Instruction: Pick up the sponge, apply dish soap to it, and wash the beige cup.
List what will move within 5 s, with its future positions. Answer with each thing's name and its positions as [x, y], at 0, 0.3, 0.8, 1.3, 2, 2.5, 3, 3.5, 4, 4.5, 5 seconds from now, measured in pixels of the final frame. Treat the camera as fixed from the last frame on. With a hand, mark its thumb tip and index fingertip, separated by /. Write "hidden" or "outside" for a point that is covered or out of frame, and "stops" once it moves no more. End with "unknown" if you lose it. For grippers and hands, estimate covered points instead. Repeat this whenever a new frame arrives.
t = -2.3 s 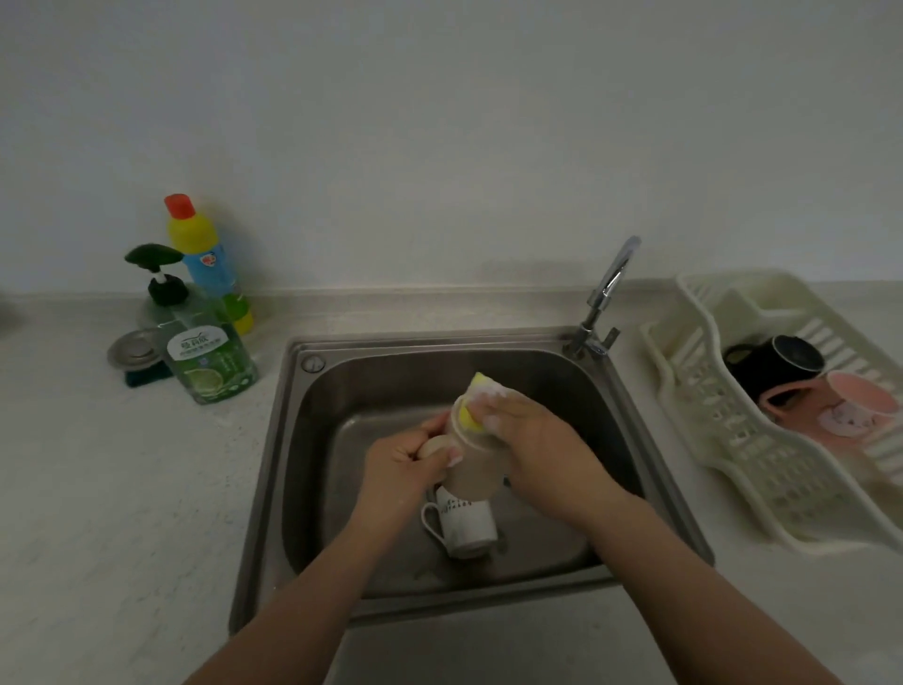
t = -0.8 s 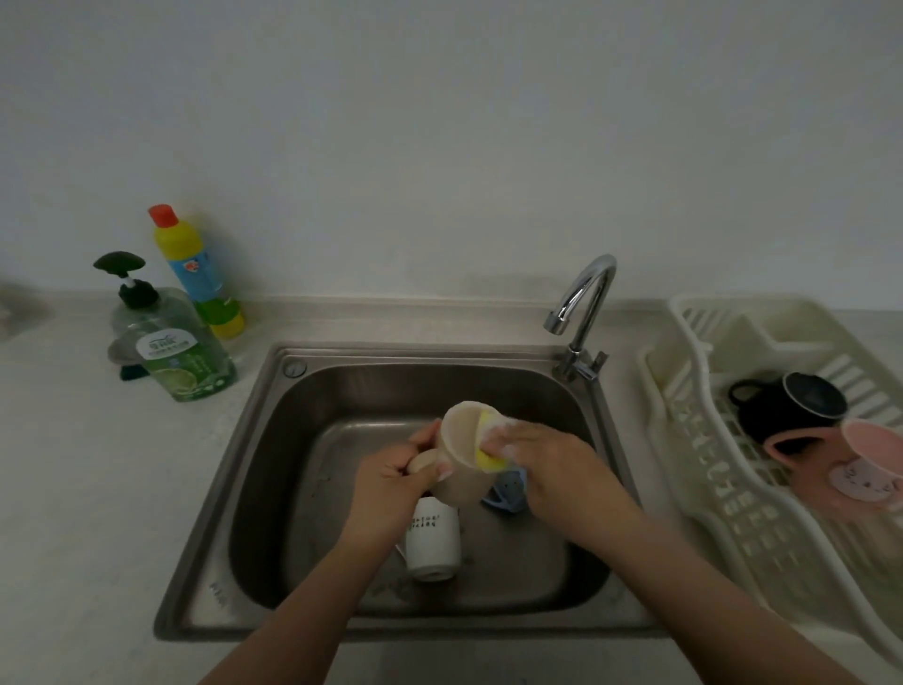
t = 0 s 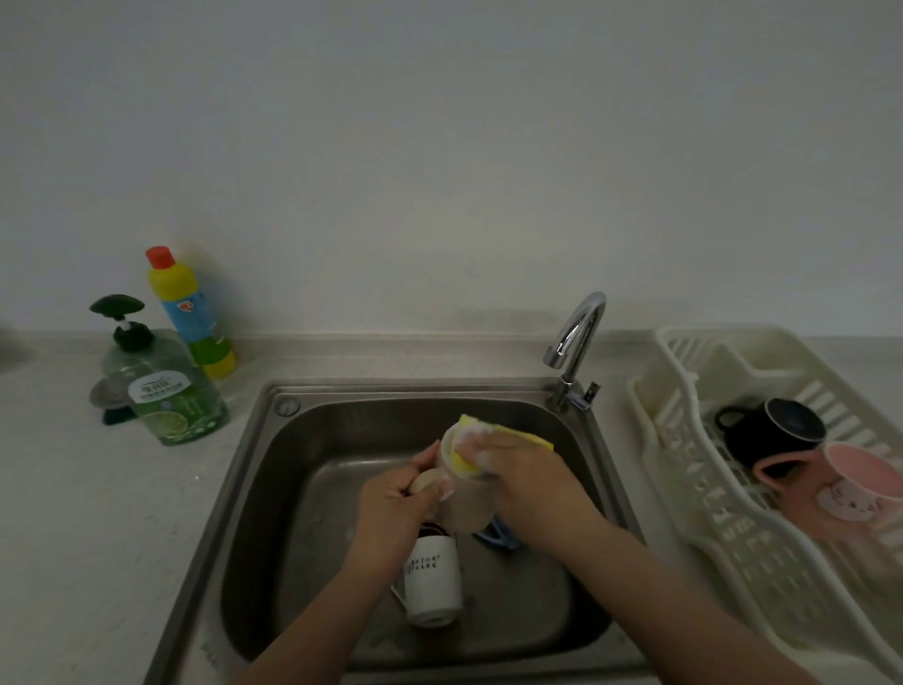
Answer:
beige cup: [467, 487] [475, 489] [473, 461] [467, 453] [465, 471] [470, 487] [467, 465] [461, 478] [464, 471] [460, 457] [461, 465]
yellow sponge: [477, 442] [482, 438] [499, 458] [460, 457] [475, 472] [468, 441] [490, 476] [468, 440] [492, 449] [457, 457] [491, 449]
left hand: [444, 486]/[444, 448] [450, 492]/[456, 476] [443, 485]/[447, 455] [440, 476]/[442, 440] [437, 484]/[439, 445] [443, 490]/[449, 463] [436, 486]/[436, 454] [433, 481]/[437, 446] [434, 483]/[435, 450] [442, 473]/[431, 437] [431, 479]/[433, 446]
right hand: [492, 477]/[459, 438] [491, 472]/[467, 432] [509, 484]/[481, 442] [476, 474]/[446, 436] [494, 531]/[467, 494] [472, 473]/[450, 431] [508, 499]/[474, 465] [470, 467]/[446, 427] [507, 469]/[479, 433] [469, 489]/[438, 448] [503, 468]/[476, 434]

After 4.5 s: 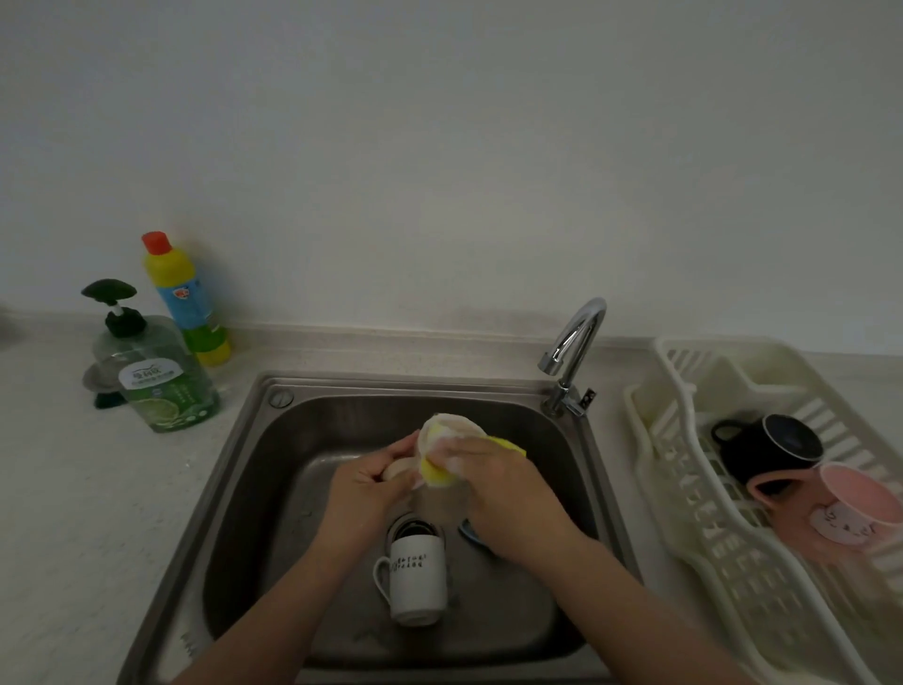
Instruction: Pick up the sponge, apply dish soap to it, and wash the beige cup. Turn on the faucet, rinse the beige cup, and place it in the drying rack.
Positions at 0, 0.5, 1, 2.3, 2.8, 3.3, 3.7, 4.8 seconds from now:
beige cup: [449, 460] [450, 468] [439, 444] [465, 449] [514, 438] [516, 438] [498, 442] [508, 441]
yellow sponge: [446, 460] [480, 454] [425, 444] [419, 364] stops
left hand: [430, 476]/[421, 439] [419, 481]/[423, 447] [408, 459]/[411, 432] [443, 459]/[446, 442] [492, 449]/[483, 415] [494, 446]/[491, 414] [481, 443]/[480, 421] [493, 438]/[491, 412]
right hand: [455, 494]/[427, 451] [492, 474]/[467, 438] [437, 468]/[413, 433] [552, 418]/[544, 400] [581, 414]/[577, 402] [564, 404]/[551, 392] [520, 422]/[505, 402] [520, 416]/[508, 397]

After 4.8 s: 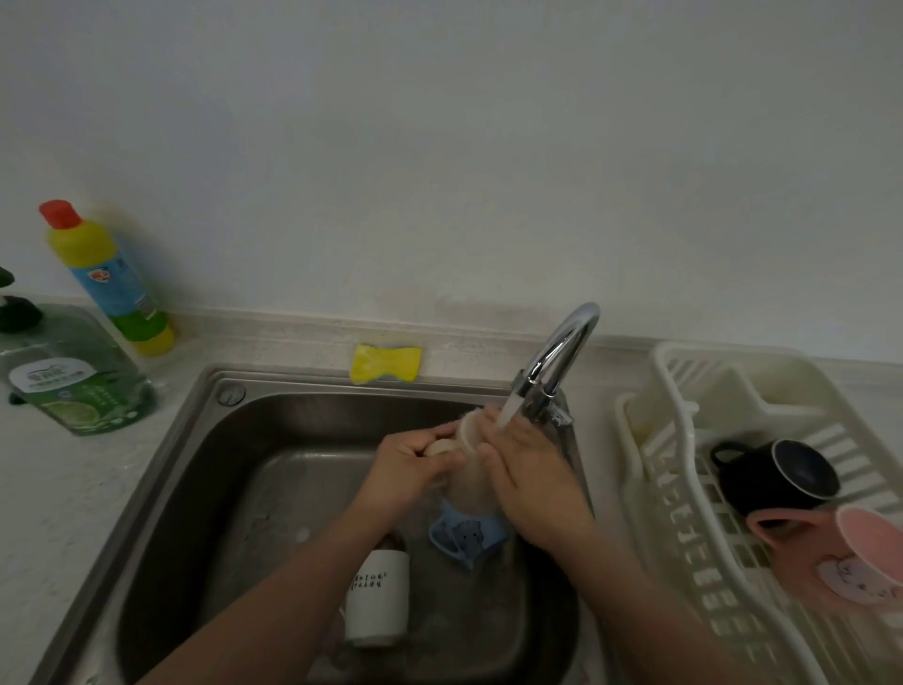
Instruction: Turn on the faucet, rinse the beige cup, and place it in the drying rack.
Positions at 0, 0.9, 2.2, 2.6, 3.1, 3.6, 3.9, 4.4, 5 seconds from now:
beige cup: [476, 463] [474, 456] [488, 465] [465, 467] [478, 452] [470, 459] [473, 456] [473, 443] [473, 457]
right hand: [486, 444]/[478, 413] [501, 452]/[492, 432] [520, 469]/[510, 441] [486, 449]/[478, 426] [470, 473]/[468, 435] [481, 437]/[477, 417] [494, 443]/[486, 423] [463, 474]/[458, 438] [477, 461]/[469, 431]

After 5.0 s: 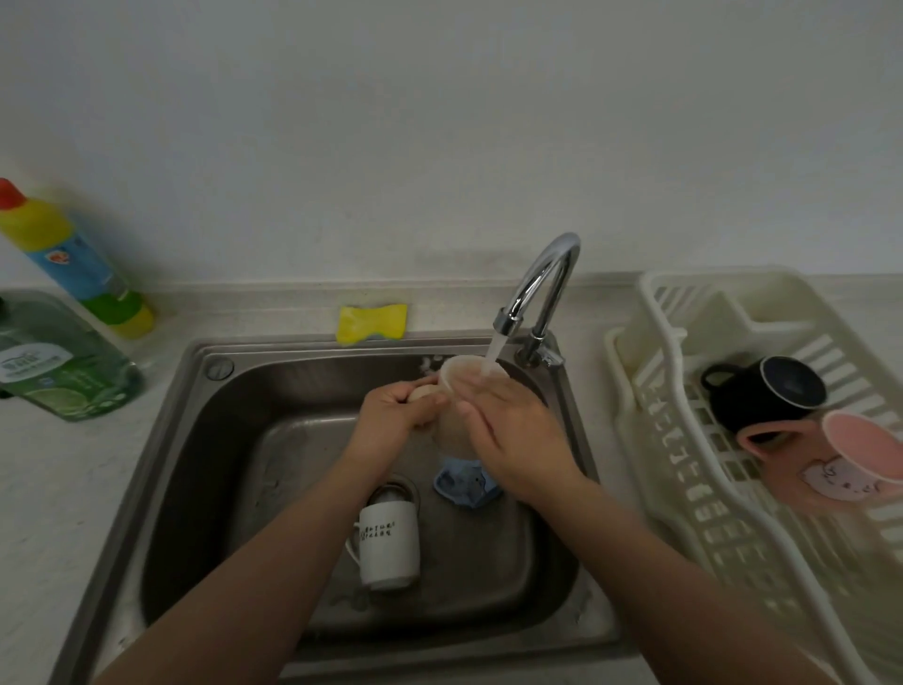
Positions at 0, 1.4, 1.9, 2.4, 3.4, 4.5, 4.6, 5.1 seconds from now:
beige cup: [464, 403] [469, 408] [467, 416] [454, 404] [468, 410] [463, 424] [465, 409] [468, 422]
left hand: [443, 401]/[445, 389] [435, 384]/[442, 404] [439, 384]/[449, 400] [415, 386]/[431, 396] [439, 385]/[453, 402] [436, 389]/[452, 404] [436, 387]/[451, 403] [448, 385]/[459, 403]
right hand: [466, 404]/[457, 377] [452, 465]/[434, 417] [465, 434]/[463, 374] [467, 412]/[487, 364] [452, 443]/[450, 381] [452, 411]/[459, 361] [440, 456]/[438, 393] [464, 419]/[455, 376]

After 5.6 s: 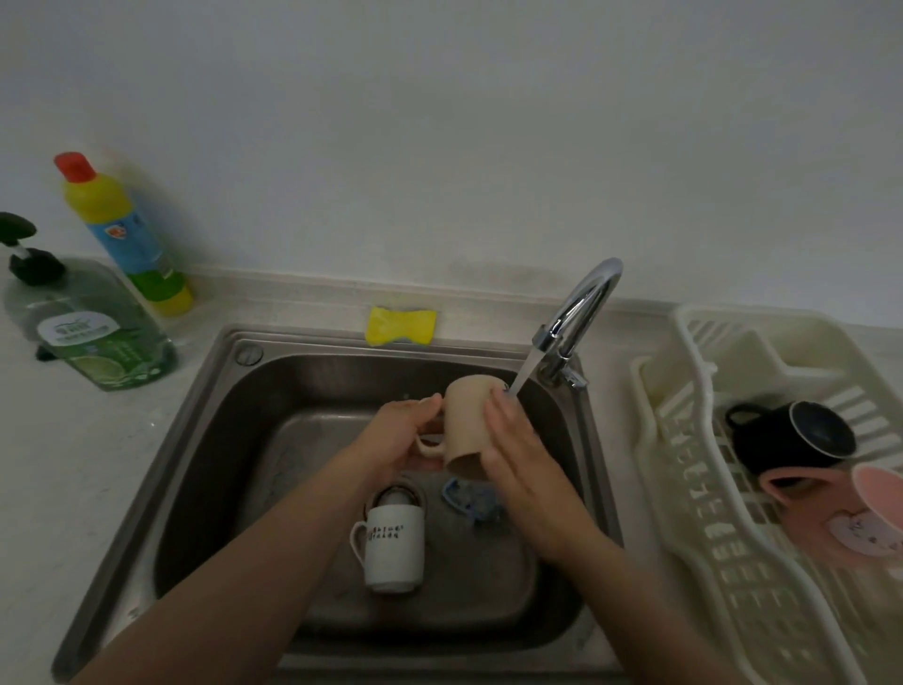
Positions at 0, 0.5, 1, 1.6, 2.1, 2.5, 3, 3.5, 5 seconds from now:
beige cup: [474, 425] [486, 418] [494, 432] [492, 425] [475, 418] [514, 437] [487, 415] [461, 415] [498, 420]
left hand: [443, 397]/[458, 413] [455, 390]/[469, 406] [475, 391]/[481, 412] [465, 388]/[477, 406] [443, 388]/[456, 403] [493, 393]/[498, 410] [456, 385]/[465, 399] [427, 390]/[442, 402] [464, 439]/[459, 432]
right hand: [482, 442]/[488, 394] [473, 464]/[496, 397] [493, 415]/[482, 381] [503, 415]/[506, 371] [482, 437]/[495, 382] [525, 418]/[536, 375] [489, 439]/[489, 384] [463, 457]/[481, 396] [482, 404]/[503, 380]

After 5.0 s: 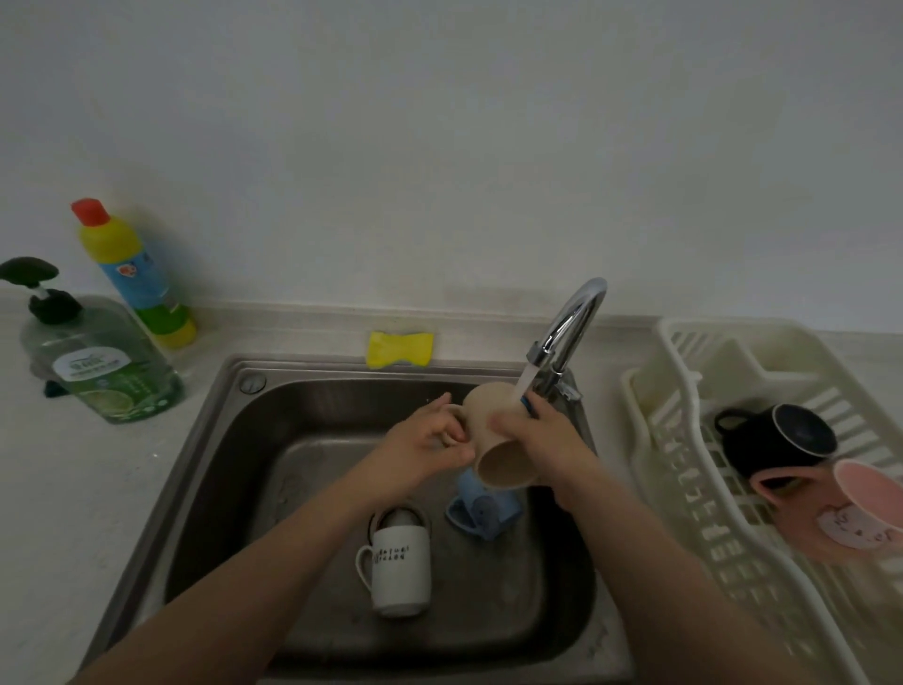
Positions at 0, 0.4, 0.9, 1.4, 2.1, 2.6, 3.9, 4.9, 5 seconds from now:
beige cup: [498, 434] [493, 439] [499, 486] [485, 486] [516, 473] [494, 494] [499, 504] [488, 487] [510, 498]
left hand: [467, 453]/[461, 447] [454, 415]/[458, 432] [466, 438]/[469, 456] [460, 444]/[462, 461] [487, 434]/[478, 457] [467, 456]/[467, 476] [470, 470]/[464, 494] [465, 457]/[463, 471] [482, 464]/[475, 483]
right hand: [483, 418]/[501, 396] [477, 467]/[497, 411] [495, 468]/[504, 447] [482, 461]/[489, 465] [512, 452]/[519, 441] [488, 465]/[496, 471] [490, 470]/[498, 484] [489, 459]/[491, 465] [502, 461]/[505, 471]

